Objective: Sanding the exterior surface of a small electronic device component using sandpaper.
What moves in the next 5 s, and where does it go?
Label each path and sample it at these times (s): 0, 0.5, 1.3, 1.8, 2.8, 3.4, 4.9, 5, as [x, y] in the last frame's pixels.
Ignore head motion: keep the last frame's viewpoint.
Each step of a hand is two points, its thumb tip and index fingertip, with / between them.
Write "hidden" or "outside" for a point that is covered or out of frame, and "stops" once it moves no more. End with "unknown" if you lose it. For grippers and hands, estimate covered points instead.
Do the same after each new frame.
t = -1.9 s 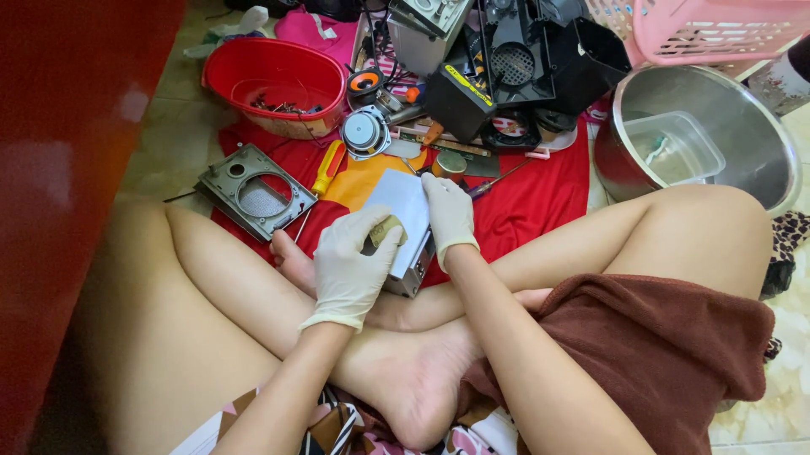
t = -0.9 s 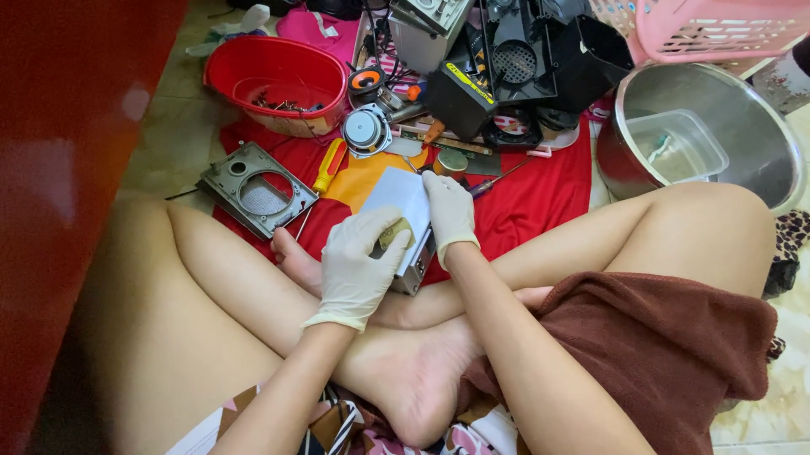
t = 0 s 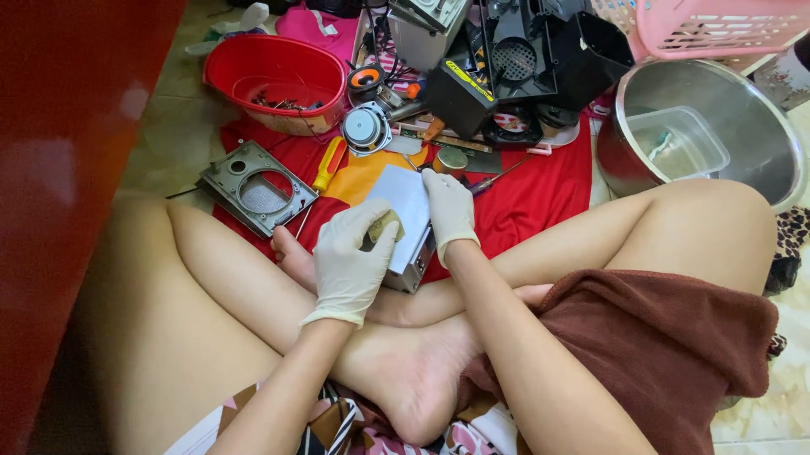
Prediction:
small silver speaker housing: [405, 225] [404, 225] [405, 226] [405, 226] [404, 218] [411, 214] [380, 211] [379, 208]
folded piece of sandpaper: [385, 227] [378, 226] [385, 232] [385, 229] [393, 235] [398, 231] [408, 219] [407, 216]
left hand: [397, 227]/[386, 208] [389, 226]/[379, 209] [394, 230]/[385, 214] [398, 229]/[387, 210] [409, 234]/[398, 216] [428, 232]/[393, 186] [353, 202]/[350, 190] [354, 203]/[351, 190]
right hand: [430, 178]/[422, 182] [426, 174]/[424, 181] [427, 180]/[421, 183] [424, 174]/[422, 182] [425, 180]/[425, 179] [429, 200]/[435, 196] [401, 213]/[415, 206] [401, 216]/[413, 208]

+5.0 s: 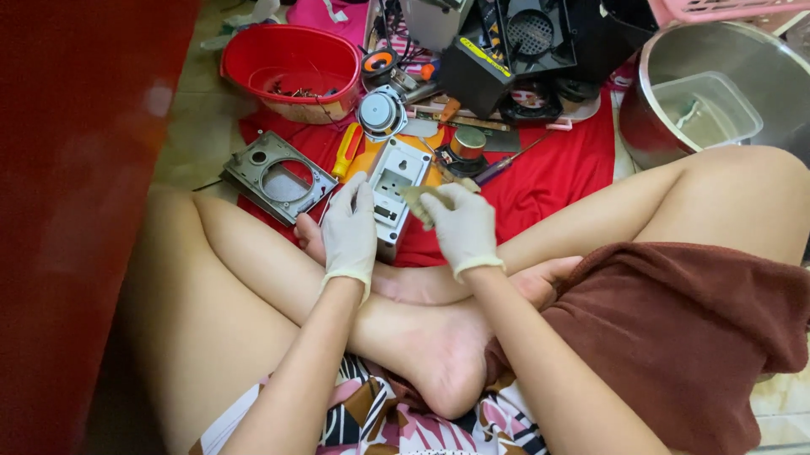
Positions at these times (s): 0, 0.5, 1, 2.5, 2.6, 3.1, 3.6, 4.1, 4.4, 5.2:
folded piece of sandpaper: [421, 202] [434, 199] [432, 189] stops
right hand: [416, 201]/[428, 194] [431, 196]/[438, 192] [438, 191]/[434, 174] stops

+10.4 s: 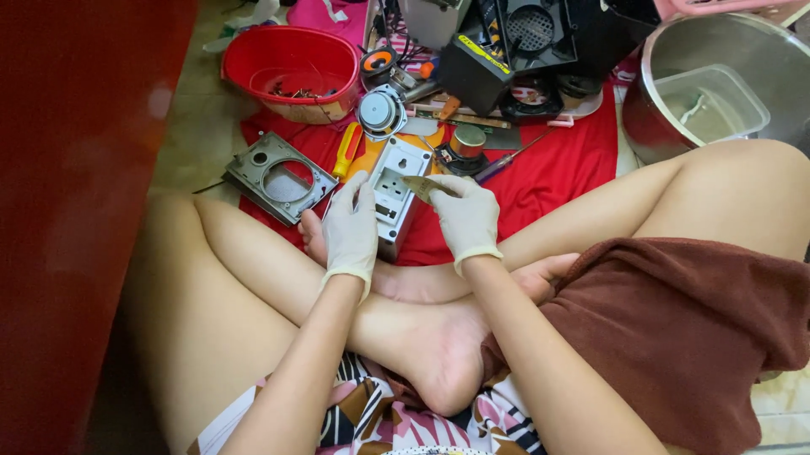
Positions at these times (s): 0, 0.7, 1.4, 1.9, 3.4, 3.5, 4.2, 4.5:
folded piece of sandpaper: [424, 187] [425, 187] [425, 187] [424, 187] [405, 191] [410, 170] [429, 177] [433, 176]
right hand: [434, 189]/[434, 172] [432, 185]/[433, 170] [432, 187]/[430, 173] [431, 190]/[430, 176] [394, 201]/[410, 160] [400, 183]/[412, 140] [405, 191]/[431, 155] [410, 185]/[429, 153]

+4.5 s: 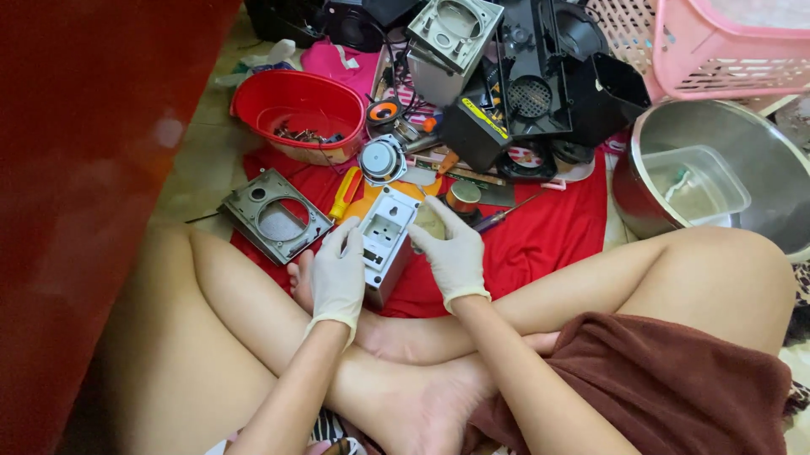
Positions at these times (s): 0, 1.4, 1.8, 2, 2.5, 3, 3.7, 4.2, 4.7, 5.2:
folded piece of sandpaper: [429, 222] [417, 201] [421, 209] stops
right hand: [406, 230]/[427, 199] [400, 216]/[422, 183] [404, 214]/[410, 197] [407, 212]/[411, 197] [408, 214]/[412, 197] [413, 214]/[417, 198] stops

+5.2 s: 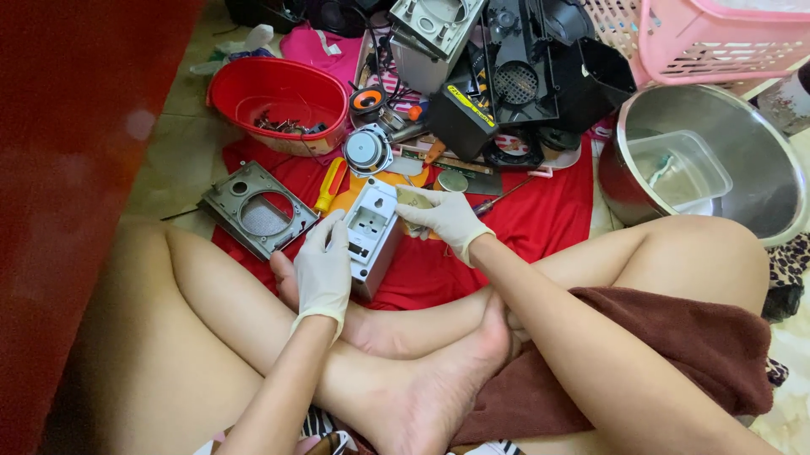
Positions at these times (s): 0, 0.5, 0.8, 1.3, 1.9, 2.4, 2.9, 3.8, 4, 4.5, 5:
folded piece of sandpaper: [414, 200] [412, 200] [407, 202] [419, 203] [390, 240] [398, 217] [402, 213] [395, 225] [398, 217] [402, 215] [388, 237]
left hand: [343, 225]/[343, 211] [350, 224]/[346, 210] [357, 214]/[344, 209] [358, 218]/[347, 212] [358, 213]/[346, 205] [359, 212]/[347, 204] [361, 212]/[348, 205] [359, 212]/[347, 204] [358, 211]/[346, 204] [360, 215]/[347, 207] [361, 218]/[349, 209]
right hand: [399, 209]/[406, 189] [396, 211]/[403, 187] [391, 219]/[397, 188] [403, 224]/[412, 194] [394, 246]/[391, 230] [390, 227]/[401, 213] [395, 227]/[406, 208] [394, 236]/[400, 215] [394, 233]/[403, 217] [408, 228]/[411, 215] [396, 245]/[396, 235]

